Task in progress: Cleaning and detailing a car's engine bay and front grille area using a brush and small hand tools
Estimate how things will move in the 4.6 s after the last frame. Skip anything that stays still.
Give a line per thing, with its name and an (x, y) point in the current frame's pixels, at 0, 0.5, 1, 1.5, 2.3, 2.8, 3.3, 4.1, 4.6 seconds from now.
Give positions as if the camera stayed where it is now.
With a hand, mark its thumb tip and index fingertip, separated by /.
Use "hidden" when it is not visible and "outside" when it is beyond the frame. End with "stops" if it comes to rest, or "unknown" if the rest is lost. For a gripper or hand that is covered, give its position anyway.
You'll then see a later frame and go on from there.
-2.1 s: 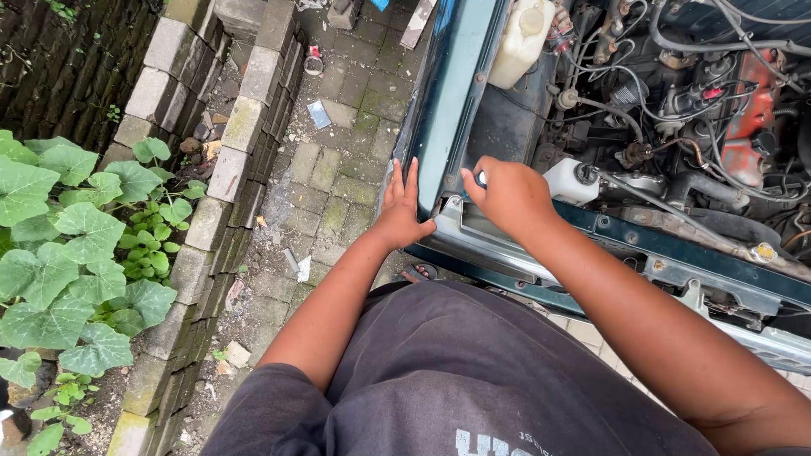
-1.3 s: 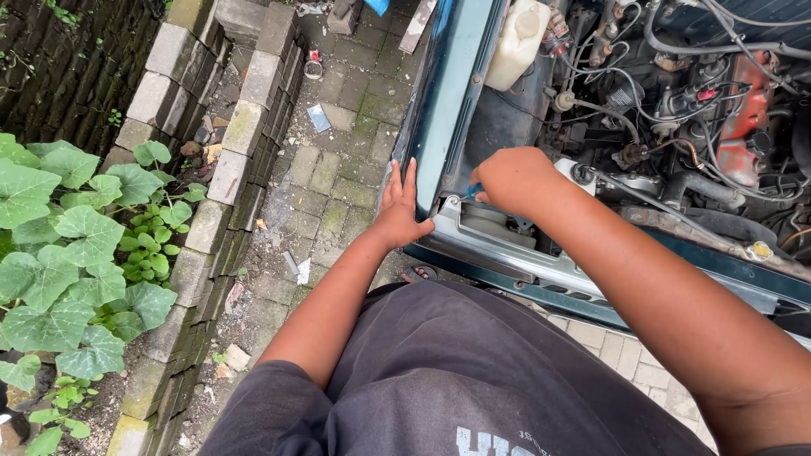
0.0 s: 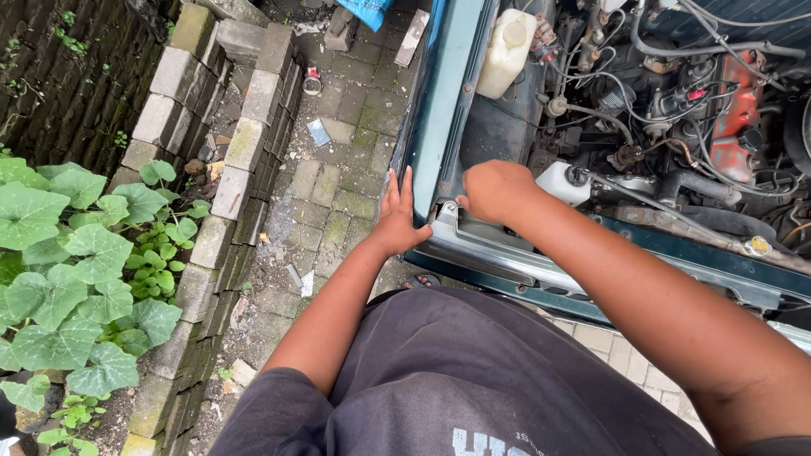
blue-handled screwdriver: hidden (560, 226) (583, 247) (584, 247) (575, 253) (570, 257) (574, 256) (580, 241) (578, 242)
right hand: (460, 199)/(474, 193) (571, 227)/(570, 220) (593, 248)/(590, 246) (593, 246)/(589, 244) (581, 262)/(581, 251) (575, 273)/(576, 258) (579, 265)/(578, 259) (591, 251)/(588, 239) (587, 247)/(583, 242)

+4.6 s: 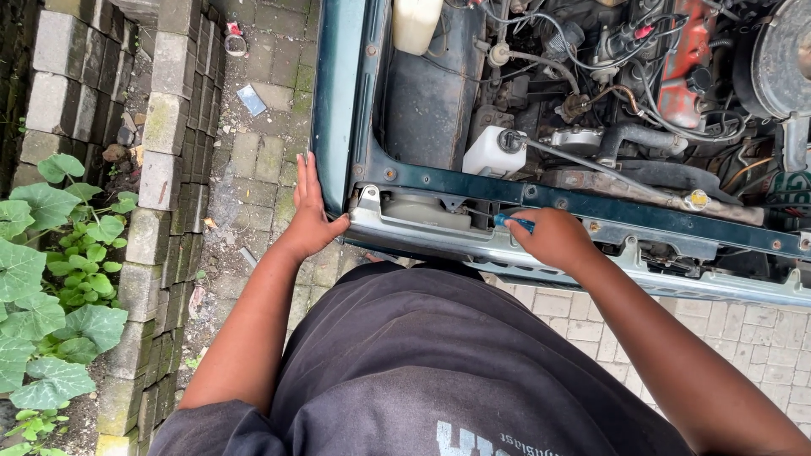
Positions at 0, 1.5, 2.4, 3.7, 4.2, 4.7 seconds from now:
blue-handled screwdriver: (504, 220) (501, 220) (532, 261) (545, 306) (506, 308) (471, 235)
left hand: (347, 222)/(311, 152) (347, 219)/(312, 150) (508, 265)/(506, 250) (570, 308)/(561, 300) (527, 296)/(523, 292) (491, 234)/(494, 230)
right hand: (512, 227)/(511, 218) (507, 232)/(510, 215) (580, 277)/(565, 251) unknown

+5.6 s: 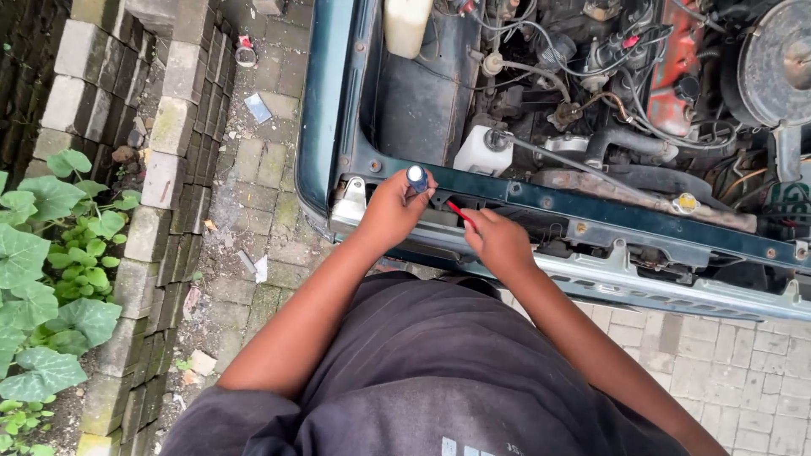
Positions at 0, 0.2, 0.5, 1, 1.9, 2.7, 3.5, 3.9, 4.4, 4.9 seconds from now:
blue-handled screwdriver: (416, 182) (410, 183) (413, 191) (409, 198) (403, 203) (404, 201) (342, 183) (328, 183) (357, 177) (380, 224)
red-handled brush: (457, 212) (461, 210) (465, 217) (480, 210) (456, 212) (462, 210) (408, 198) (393, 195) (454, 193) (464, 212)
left hand: (429, 190)/(432, 186) (421, 192)/(424, 188) (416, 194)/(422, 192) (414, 198)/(420, 194) (403, 203)/(412, 192) (404, 204)/(414, 195) (361, 181)/(365, 179) (344, 185)/(345, 182) (359, 180)/(358, 186) (382, 234)/(369, 237)
right hand: (467, 224)/(463, 214) (475, 222)/(473, 217) (479, 232)/(476, 227) (499, 222)/(485, 215) (467, 232)/(461, 220) (472, 231)/(468, 219) (429, 206)/(416, 195) (420, 199)/(408, 193) (487, 187)/(471, 192) (475, 219)/(471, 214)

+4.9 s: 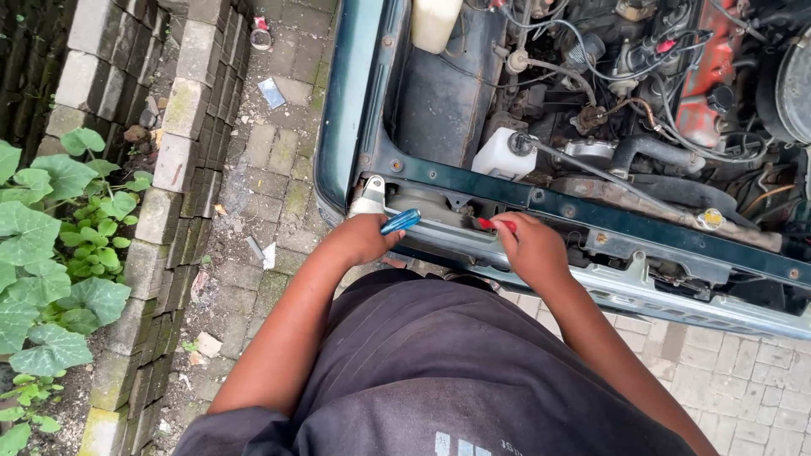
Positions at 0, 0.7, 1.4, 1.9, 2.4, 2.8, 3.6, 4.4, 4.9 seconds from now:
blue-handled screwdriver: (397, 223) (382, 159) (391, 152) (389, 149) (388, 156) (380, 170) stops
left hand: (401, 235)/(386, 237) (382, 173)/(372, 162) (384, 175)/(380, 153) (382, 186)/(376, 151) (389, 189)/(368, 143) (449, 257)/(452, 226) (460, 255)/(447, 219) (444, 253)/(448, 213) (459, 258)/(454, 217)
right hand: (497, 226)/(492, 220) (492, 235)/(481, 226) (494, 238)/(482, 228) (494, 240)/(482, 229) (504, 230)/(494, 221) (502, 223)/(497, 218) (493, 226)/(491, 218) (494, 223)/(496, 220) (495, 204)/(495, 205)

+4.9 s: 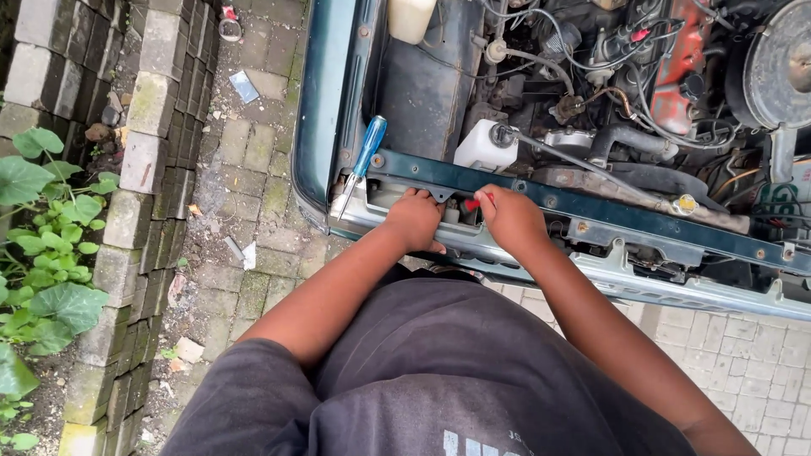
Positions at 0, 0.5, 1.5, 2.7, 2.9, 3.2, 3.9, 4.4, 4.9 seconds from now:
red-handled brush: (476, 203) (476, 202) (475, 214) (490, 214) (483, 214) (481, 213) (480, 217) (488, 213) (513, 212)
right hand: (478, 197)/(478, 197) (483, 206)/(476, 196) (476, 228)/(473, 215) (495, 212)/(491, 208) (488, 216)/(487, 210) (486, 223)/(480, 210) (484, 232)/(480, 217) (503, 213)/(489, 207) (526, 215)/(517, 207)

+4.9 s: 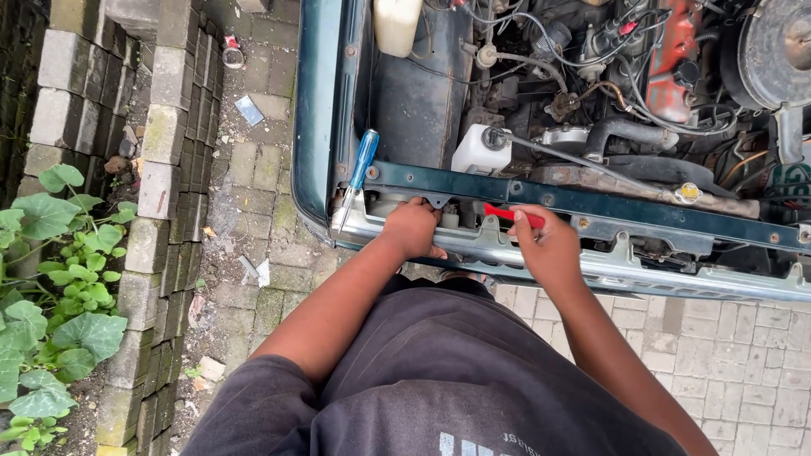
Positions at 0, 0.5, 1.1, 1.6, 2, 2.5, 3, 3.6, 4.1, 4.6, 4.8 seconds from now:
red-handled brush: (507, 214) (519, 206) (477, 218) (463, 211) (485, 212) (481, 212) (476, 212) (487, 215) (483, 223) (473, 224) (475, 215)
right hand: (520, 216)/(512, 209) (525, 205)/(518, 202) (478, 230)/(471, 220) (467, 225)/(464, 218) (482, 216)/(481, 209) (487, 212)/(480, 207) (482, 213)/(476, 206) (502, 211)/(487, 208) (497, 218)/(486, 215) (480, 221)/(474, 212) (480, 220)/(472, 210)

